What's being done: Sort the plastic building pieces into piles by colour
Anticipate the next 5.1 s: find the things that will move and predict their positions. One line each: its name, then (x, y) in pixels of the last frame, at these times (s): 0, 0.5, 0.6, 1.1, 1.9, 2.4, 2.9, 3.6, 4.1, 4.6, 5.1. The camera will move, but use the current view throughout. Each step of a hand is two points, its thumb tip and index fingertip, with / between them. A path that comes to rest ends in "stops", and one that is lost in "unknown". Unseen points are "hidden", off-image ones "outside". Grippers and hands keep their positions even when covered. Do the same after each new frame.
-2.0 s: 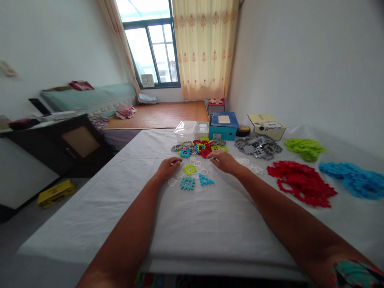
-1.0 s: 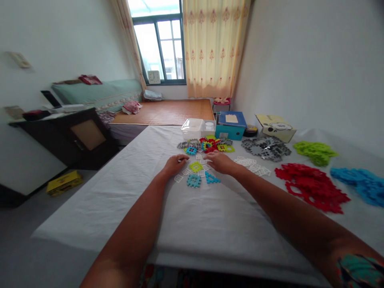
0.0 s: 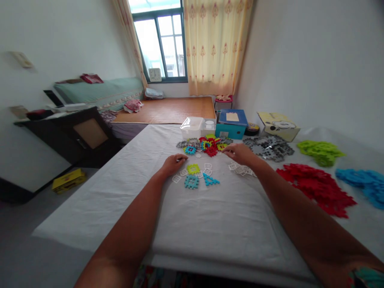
lime green square piece: (193, 169) (193, 169) (193, 169) (193, 169) (193, 169) (193, 169) (193, 169) (193, 169) (193, 169) (200, 161) (200, 160)
blue square piece: (191, 182) (191, 182) (191, 182) (191, 182) (191, 182) (191, 182) (191, 182) (191, 182) (194, 179) (194, 171) (190, 169)
white square frame: (208, 166) (208, 166) (210, 165) (232, 165) hidden hidden hidden hidden hidden hidden hidden
white square frame: (208, 172) (208, 172) (208, 172) (208, 172) (229, 161) hidden hidden hidden hidden hidden hidden
white square frame: hidden hidden hidden (199, 175) (199, 175) (198, 173) (201, 171) (214, 161) hidden hidden hidden
right hand: (223, 155)/(221, 156) (213, 169)/(208, 167) (214, 170)/(208, 165) (229, 157)/(230, 160) (229, 161)/(223, 159) (201, 178)/(194, 173) (204, 176)/(201, 170) (213, 163)/(212, 164) (196, 186)/(193, 176) (195, 178)/(193, 173) (190, 185)/(190, 185)

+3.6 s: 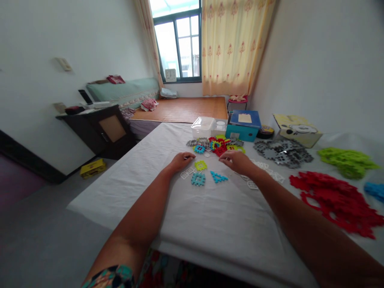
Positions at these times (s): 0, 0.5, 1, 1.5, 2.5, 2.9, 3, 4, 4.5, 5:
lime green square piece: (200, 166) (200, 166) (208, 159) stops
blue square piece: (198, 179) (201, 176) (201, 169) (198, 167) (198, 167) (188, 153) (189, 157) (194, 160) stops
white square frame: (190, 170) (190, 170) (190, 170) (190, 170) (190, 170) (190, 170) (190, 170) (197, 177) (200, 180) (204, 181)
left hand: (192, 159)/(195, 158) (192, 159)/(196, 158) (192, 159)/(196, 158) (192, 159)/(196, 158) (198, 175)/(203, 162) (191, 158)/(191, 149) (191, 161)/(192, 152) (191, 155)/(192, 155) stops
right hand: (221, 163)/(220, 164) (203, 184)/(200, 173) (202, 176)/(200, 171) (197, 182)/(197, 182) (220, 162)/(218, 162) (207, 167)/(202, 164) (201, 172)/(197, 167) (190, 183)/(186, 172) (203, 184)/(196, 180) (205, 185)/(202, 183)

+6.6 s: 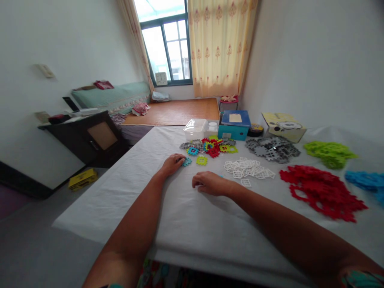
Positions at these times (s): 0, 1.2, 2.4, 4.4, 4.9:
right hand: (201, 188)/(196, 187) (214, 156)/(213, 151) (213, 165)/(213, 155) unknown

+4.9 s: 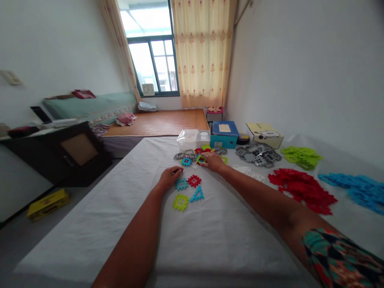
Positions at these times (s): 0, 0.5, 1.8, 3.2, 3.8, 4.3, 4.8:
lime green square piece: (200, 160) (219, 164) hidden hidden hidden hidden hidden
blue square piece: hidden (200, 163) (198, 166) (265, 150) (299, 153) (335, 158) hidden
right hand: (201, 163)/(200, 158) (219, 168)/(217, 160) (200, 170)/(195, 163) (263, 156)/(262, 148) (304, 155)/(303, 149) (338, 163)/(337, 155) (287, 154)/(284, 153)

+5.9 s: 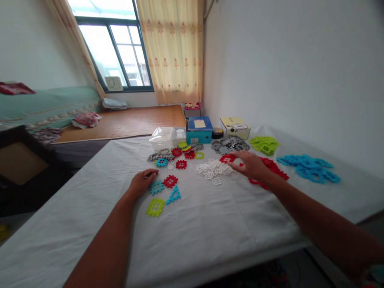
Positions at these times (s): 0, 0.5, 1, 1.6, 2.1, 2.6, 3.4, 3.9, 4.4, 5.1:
red square piece: (228, 159) (254, 162) hidden hidden hidden hidden hidden hidden hidden hidden
red square piece: (181, 164) (181, 164) (181, 166) (245, 163) hidden hidden hidden hidden hidden hidden
red square piece: (190, 155) (190, 155) (190, 155) (190, 155) (190, 155) (188, 156) (264, 162) hidden hidden hidden
red square piece: hidden hidden hidden hidden hidden hidden (189, 153) (189, 153) (186, 152) (183, 162)
right hand: (230, 164)/(228, 156) (251, 166)/(249, 156) (181, 170)/(180, 163) (243, 169)/(242, 161) (226, 169)/(222, 162) (188, 162)/(188, 161) (259, 167)/(258, 158) (238, 164)/(234, 157) (186, 155)/(185, 150) (187, 161)/(184, 158)

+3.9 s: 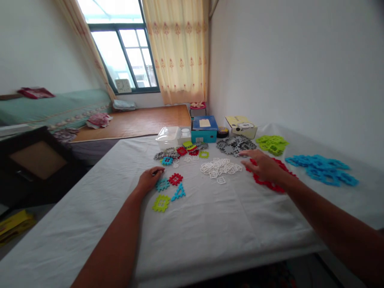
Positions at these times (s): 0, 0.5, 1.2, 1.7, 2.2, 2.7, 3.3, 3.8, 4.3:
red square piece: (194, 152) (191, 151) (188, 160) (271, 153) hidden hidden hidden hidden hidden
red square piece: (182, 151) (182, 151) (182, 151) (182, 151) (182, 151) (175, 161) (197, 154) (280, 153) hidden
right hand: (243, 163)/(238, 156) (191, 154)/(190, 149) (191, 159)/(189, 156) (272, 151)/(272, 150) (263, 152)/(261, 150) (180, 167)/(175, 158) (195, 161)/(194, 150) (274, 160)/(280, 150) (218, 164)/(215, 158)

